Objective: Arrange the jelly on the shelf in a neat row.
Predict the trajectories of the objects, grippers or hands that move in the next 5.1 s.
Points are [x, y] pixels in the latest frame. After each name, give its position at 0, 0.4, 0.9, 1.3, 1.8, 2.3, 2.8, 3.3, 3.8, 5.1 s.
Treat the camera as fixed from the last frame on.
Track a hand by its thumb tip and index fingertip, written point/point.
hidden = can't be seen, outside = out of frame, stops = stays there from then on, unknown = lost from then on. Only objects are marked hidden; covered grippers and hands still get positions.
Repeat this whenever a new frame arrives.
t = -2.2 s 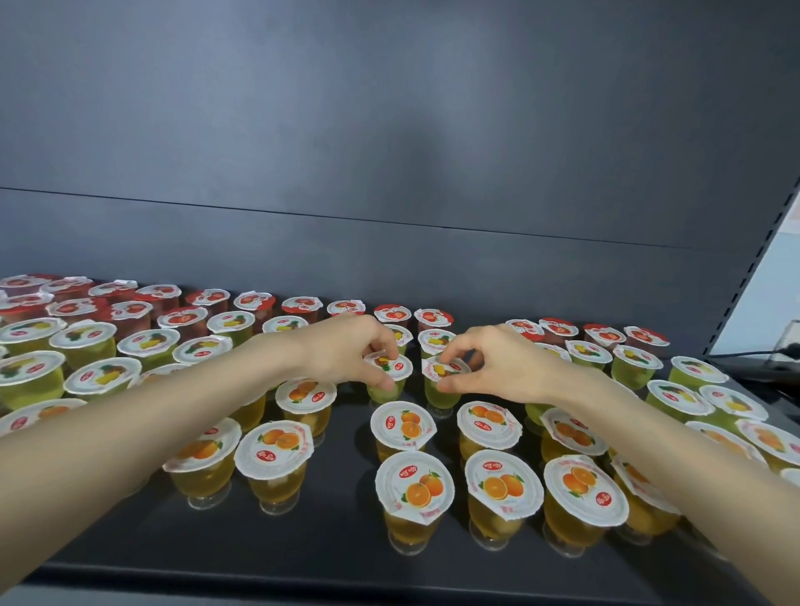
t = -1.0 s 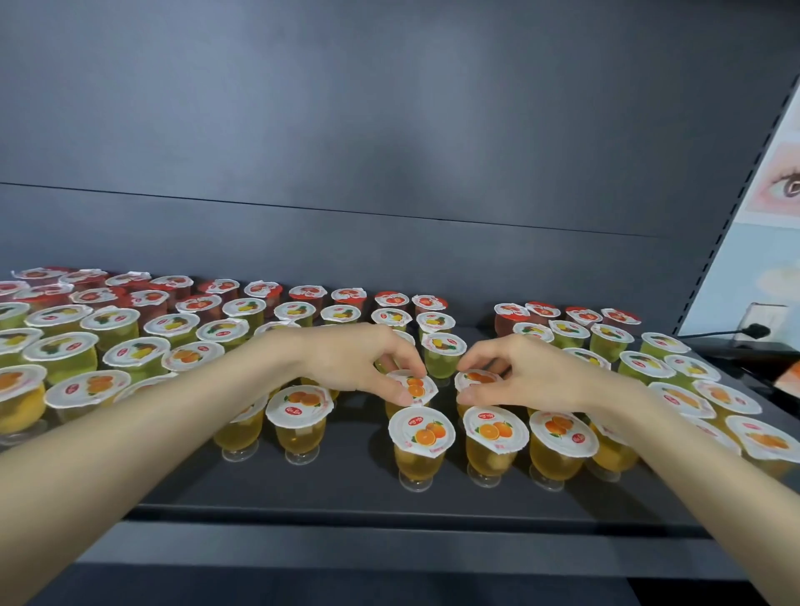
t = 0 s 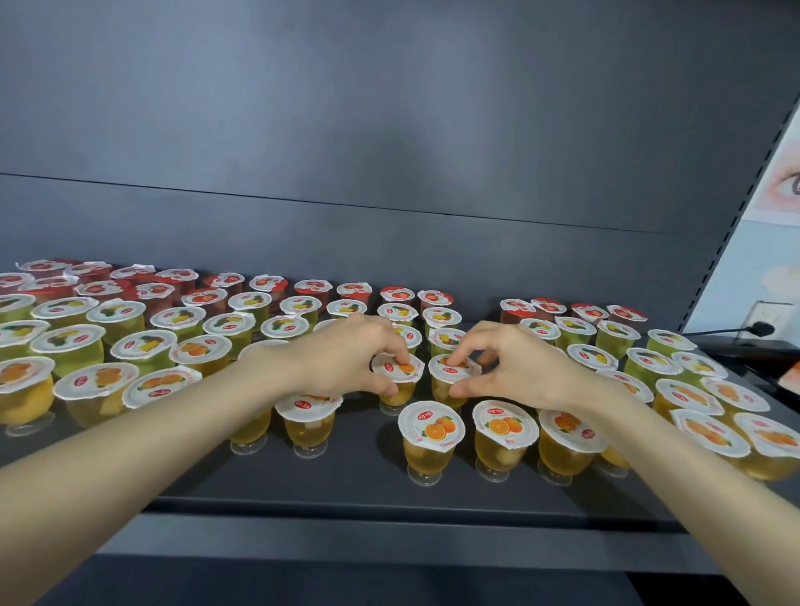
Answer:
orange jelly cup: [430, 439] [430, 439] [432, 439] [414, 428] [405, 424] [400, 425] stops
orange jelly cup: [502, 436] [502, 436] [501, 437] [485, 432] [463, 426] stops
left hand: [403, 384]/[416, 358] [407, 383]/[416, 355] [447, 458]/[459, 403] [422, 461]/[435, 404] [417, 454]/[403, 396] [416, 451]/[384, 391] [415, 450]/[379, 388] [397, 470]/[360, 400] [393, 388]/[390, 357] [411, 336]/[401, 326]
right hand: [447, 384]/[442, 362] [446, 382]/[443, 364] [487, 425]/[477, 394] [478, 454]/[465, 407] [454, 451]/[453, 402] [449, 457]/[461, 404] [447, 454]/[458, 403] [447, 464]/[488, 387] [497, 405]/[507, 357] [448, 335]/[454, 322]

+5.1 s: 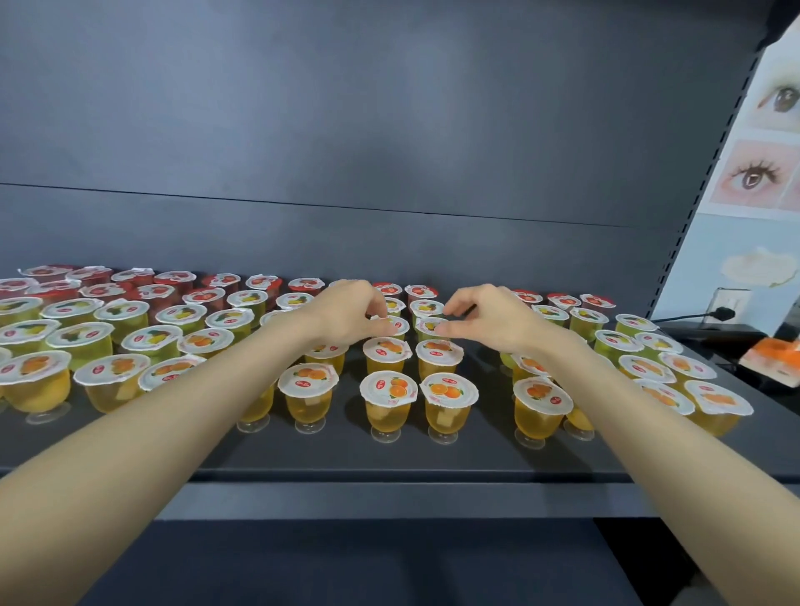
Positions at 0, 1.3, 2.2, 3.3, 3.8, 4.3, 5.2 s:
red jelly cup: [496, 305] [496, 305] [496, 305] [480, 297] [464, 298] [460, 298] hidden
red jelly cup: [526, 299] [526, 299] [526, 299] [516, 296] [496, 297] [493, 297] hidden
left hand: [398, 324]/[390, 315] [489, 298]/[494, 267] [515, 288]/[505, 260] [486, 302]/[487, 287] [470, 305]/[465, 290] [464, 305]/[456, 290] [539, 322]/[531, 310]
right hand: [432, 322]/[437, 310] [552, 314]/[546, 283] [569, 291]/[556, 267] [510, 299]/[508, 285] [493, 302]/[488, 290] [490, 303]/[488, 290] [544, 321]/[530, 302]

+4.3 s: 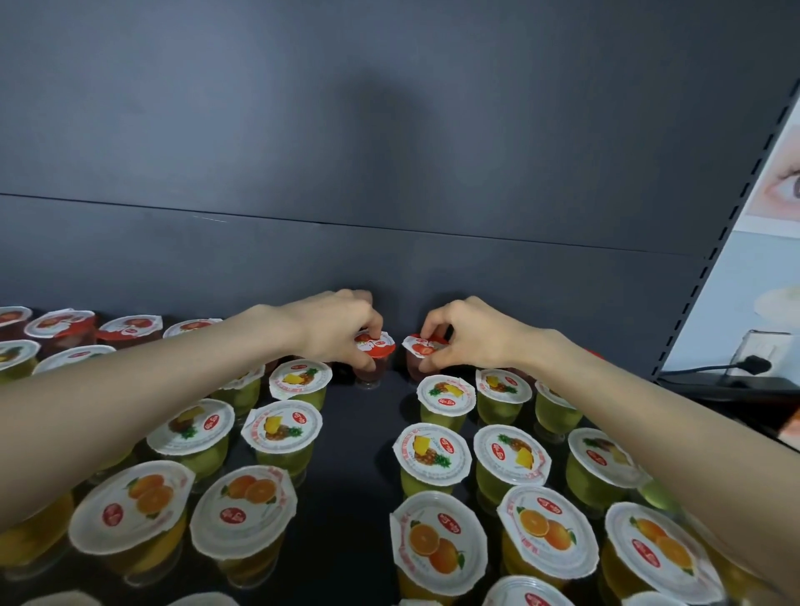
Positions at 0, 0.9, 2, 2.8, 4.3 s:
green pineapple jelly cup: [446, 402] [450, 401] [370, 393] hidden [377, 389]
green pineapple jelly cup: [502, 395] [500, 392] [430, 392] [437, 389] [437, 389]
green pineapple jelly cup: [432, 462] [432, 462] [432, 462] [433, 461] [373, 443]
green pineapple jelly cup: [510, 464] [510, 464] [510, 464] [510, 464] [443, 439]
left hand: [376, 365]/[372, 338] [477, 413]/[473, 382] [383, 405]/[387, 369] [447, 427]/[444, 410] [386, 460]/[390, 417]
right hand: [416, 364]/[419, 340] [490, 406]/[474, 367] [422, 403]/[411, 372] [466, 407]/[457, 383] [431, 460]/[419, 410]

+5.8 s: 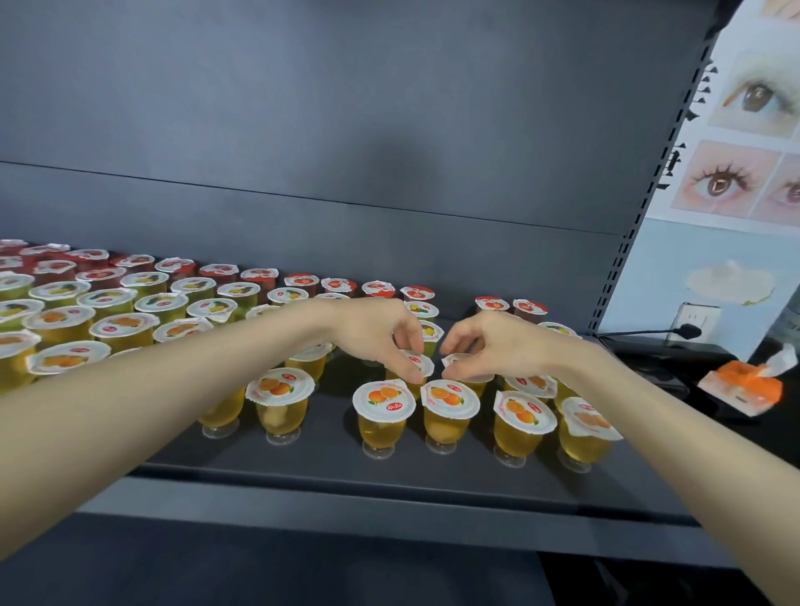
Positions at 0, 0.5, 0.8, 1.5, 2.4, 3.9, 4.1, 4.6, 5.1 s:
orange jelly cup: [410, 369] [369, 359] [369, 360] [369, 362] [373, 356] stops
orange jelly cup: [466, 370] [425, 364] stops
orange jelly cup: [382, 414] [382, 414] [382, 414] [382, 414] [367, 409] [365, 406] [366, 404] [365, 406] [354, 399]
orange jelly cup: [448, 411] [448, 411] [448, 411] [448, 411] [438, 414] [425, 413] [425, 413] [425, 414] [418, 408]
left hand: [426, 372]/[426, 352] [387, 358]/[386, 340] [378, 363]/[381, 339] [386, 349]/[374, 345] [384, 432]/[399, 383] [369, 431]/[382, 377] [370, 431]/[380, 377] [374, 421]/[384, 371] [447, 329]/[445, 302]
right hand: [437, 367]/[435, 355] [399, 358]/[407, 346] [406, 369]/[402, 348] [410, 363]/[408, 350] [424, 430]/[416, 386] [414, 436]/[406, 385] [413, 435]/[405, 384] [416, 434]/[416, 384] [502, 343]/[501, 323]

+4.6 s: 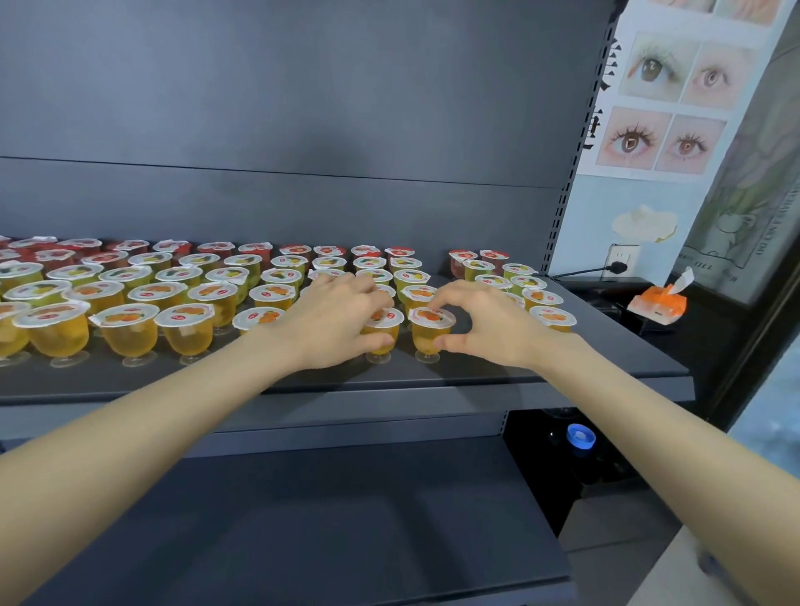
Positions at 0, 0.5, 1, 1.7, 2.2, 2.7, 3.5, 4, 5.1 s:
red jelly cup: [462, 260] [462, 260] [462, 260] [467, 255] [439, 258] [436, 258] [439, 255] hidden [441, 250]
red jelly cup: [492, 259] [492, 259] [492, 259] [492, 256] [466, 253] [463, 254] [467, 253] hidden [467, 252]
green pineapple jelly cup: [479, 269] [479, 269] [479, 269] [479, 269] [479, 269] [479, 269] [479, 269] [480, 268] [447, 268]
green pineapple jelly cup: [518, 271] [518, 271] [518, 271] [518, 271] [518, 271] [518, 271] [518, 271] [516, 271] [478, 268]
left hand: [397, 329]/[397, 296] [442, 257]/[436, 240] [470, 225]/[469, 206] [482, 253]/[465, 247] [456, 252]/[443, 248] [443, 255]/[437, 248] [452, 247]/[446, 244] [496, 270]/[489, 263] [456, 270]/[443, 265]
right hand: [428, 338]/[422, 304] [483, 266]/[480, 253] [504, 235]/[498, 219] [487, 257]/[486, 246] [463, 256]/[461, 248] [463, 253]/[458, 247] [478, 244]/[474, 242] [502, 263]/[499, 261] [474, 267]/[469, 258]

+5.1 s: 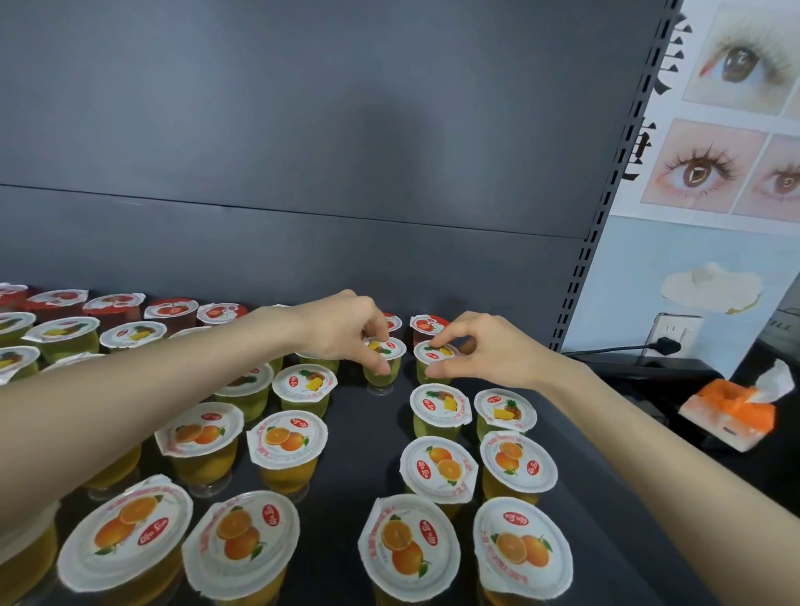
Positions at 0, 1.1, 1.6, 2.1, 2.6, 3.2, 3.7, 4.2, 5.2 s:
green pineapple jelly cup: [440, 412] [440, 412] [440, 412] [442, 412] [412, 405] [384, 397] [382, 397] [384, 398] hidden
green pineapple jelly cup: [504, 416] [504, 416] [504, 416] [503, 412] [474, 411] [440, 399] [437, 400] [437, 400] [453, 404]
left hand: [394, 367]/[383, 350] [389, 366]/[375, 343] [393, 360]/[390, 333] [471, 411]/[465, 389] [439, 409]/[434, 380] [398, 404]/[393, 374] [393, 405]/[383, 383] [394, 405]/[381, 379] [476, 491]/[466, 450]
right hand: [425, 365]/[424, 343] [430, 366]/[421, 350] [444, 361]/[433, 344] [475, 400]/[470, 375] [450, 398]/[449, 383] [431, 396]/[423, 375] [423, 396]/[422, 377] [427, 395]/[422, 378] [480, 463]/[483, 438]

